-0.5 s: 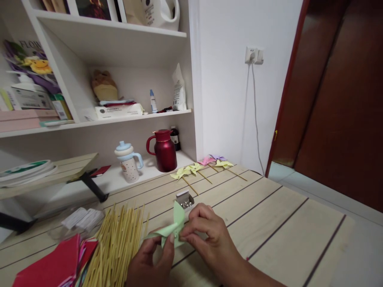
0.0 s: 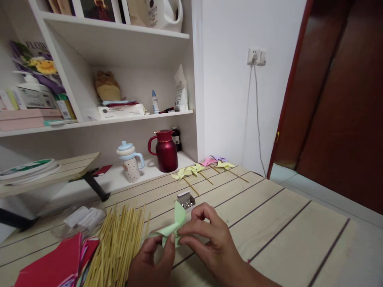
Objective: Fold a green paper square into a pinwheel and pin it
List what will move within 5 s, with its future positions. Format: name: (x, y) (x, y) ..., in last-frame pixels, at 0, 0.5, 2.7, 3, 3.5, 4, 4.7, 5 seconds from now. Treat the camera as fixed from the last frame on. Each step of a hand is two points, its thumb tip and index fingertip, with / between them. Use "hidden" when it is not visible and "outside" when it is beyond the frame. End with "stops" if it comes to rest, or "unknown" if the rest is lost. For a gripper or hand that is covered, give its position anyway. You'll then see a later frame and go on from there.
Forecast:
green paper pinwheel: (176, 227) (178, 227) hidden (147, 225) (147, 225) (155, 225) (158, 226) (159, 227)
right hand: (183, 237)/(179, 236) (182, 236)/(179, 244) (188, 226)/(191, 226) (184, 266)/(183, 261) (187, 277)/(182, 263) (187, 274)/(182, 261) (188, 272)/(184, 265) (188, 273)/(184, 268)

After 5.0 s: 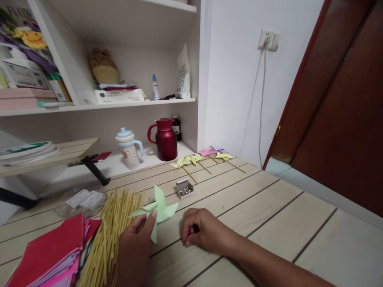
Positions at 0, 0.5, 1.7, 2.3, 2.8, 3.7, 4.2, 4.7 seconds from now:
green paper pinwheel: (157, 210) (165, 208) (166, 210) (166, 210) (165, 209) (164, 208) (163, 206) (167, 204)
left hand: (158, 211)/(156, 218) (163, 214)/(160, 222) (163, 218)/(162, 218) (163, 217)/(165, 216) (164, 216)/(166, 213) (168, 215)/(166, 218) unknown
right hand: (183, 249)/(181, 245) (172, 223)/(170, 222) (170, 217)/(168, 217) (170, 218)/(169, 217) (169, 216)/(169, 216) (170, 216)/(170, 216) (171, 214)/(171, 213) (172, 213)/(170, 216)

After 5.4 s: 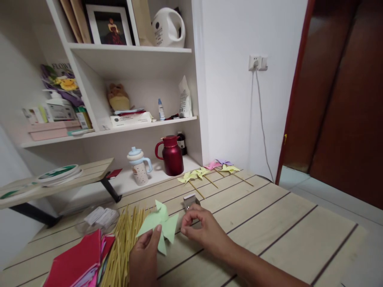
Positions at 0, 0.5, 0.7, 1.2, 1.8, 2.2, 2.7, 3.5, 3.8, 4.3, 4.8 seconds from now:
green paper pinwheel: (160, 223) (159, 223) (159, 223) (163, 224) (178, 229) (181, 229) (184, 230) (182, 230) (181, 232) (181, 233) (184, 232)
left hand: (164, 226)/(161, 230) (160, 225)/(159, 226) (160, 225)/(159, 225) (170, 225)/(165, 229) (179, 230)/(180, 233) (184, 231)/(182, 235) (187, 234)/(186, 235) (182, 230)/(183, 237) (182, 230)/(180, 237) (183, 230)/(181, 240) (184, 230)/(183, 232)
right hand: (185, 231)/(184, 232) (193, 259)/(190, 255) (192, 247)/(192, 244) (202, 263)/(199, 255) (193, 205)/(188, 200) (186, 223)/(189, 226) (185, 223)/(195, 226) (184, 230)/(196, 230) (183, 234)/(195, 234) (182, 232)/(186, 233) (185, 230)/(188, 234)

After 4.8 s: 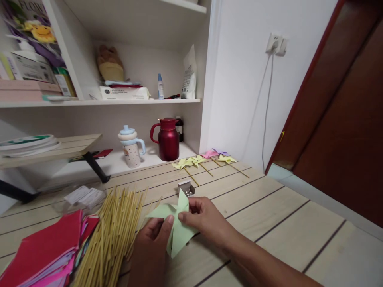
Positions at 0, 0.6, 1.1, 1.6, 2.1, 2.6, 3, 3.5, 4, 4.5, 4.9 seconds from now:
left hand: (177, 216)/(175, 218) (180, 220)/(176, 220) (180, 221)/(177, 229) (175, 217)/(171, 228) (184, 221)/(176, 230) (181, 221)/(175, 230) (177, 220)/(172, 229) (182, 222)/(175, 233) (181, 220)/(176, 232) stops
right hand: (178, 217)/(180, 220) (178, 215)/(178, 217) (178, 219)/(177, 221) (183, 201)/(178, 204) (179, 211)/(178, 206) (178, 212)/(177, 209) (183, 205)/(182, 191) (183, 206)/(180, 205) (180, 208)/(179, 203) (181, 210)/(176, 217) (178, 213)/(175, 219)

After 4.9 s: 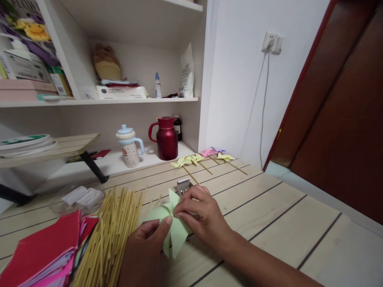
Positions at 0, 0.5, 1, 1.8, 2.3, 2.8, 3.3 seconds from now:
green paper pinwheel: (171, 217) (171, 217) (168, 215) (153, 211) (161, 211) stops
right hand: (177, 211)/(174, 216) (177, 212)/(173, 218) (175, 216)/(170, 222) (182, 208)/(178, 200) (170, 225)/(168, 227) (173, 212)/(174, 216) (170, 218)/(175, 224)

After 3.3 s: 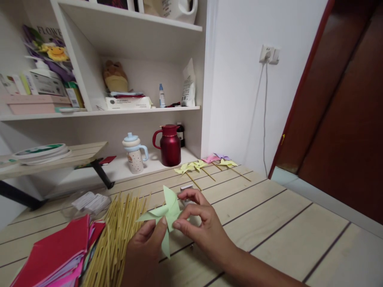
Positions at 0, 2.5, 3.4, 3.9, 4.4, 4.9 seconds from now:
green paper pinwheel: (167, 215) (168, 218) (172, 220) (175, 218) (179, 217) (181, 212)
left hand: (171, 219)/(169, 225) (173, 221)/(171, 230) (181, 221)/(176, 234) (180, 223)/(175, 231) (176, 222)/(175, 228) (171, 213)/(169, 210)
right hand: (174, 223)/(179, 229) (175, 222)/(173, 221) (177, 221)/(181, 218) (176, 223)/(177, 193) (179, 225)/(179, 219) (182, 215)/(180, 210)

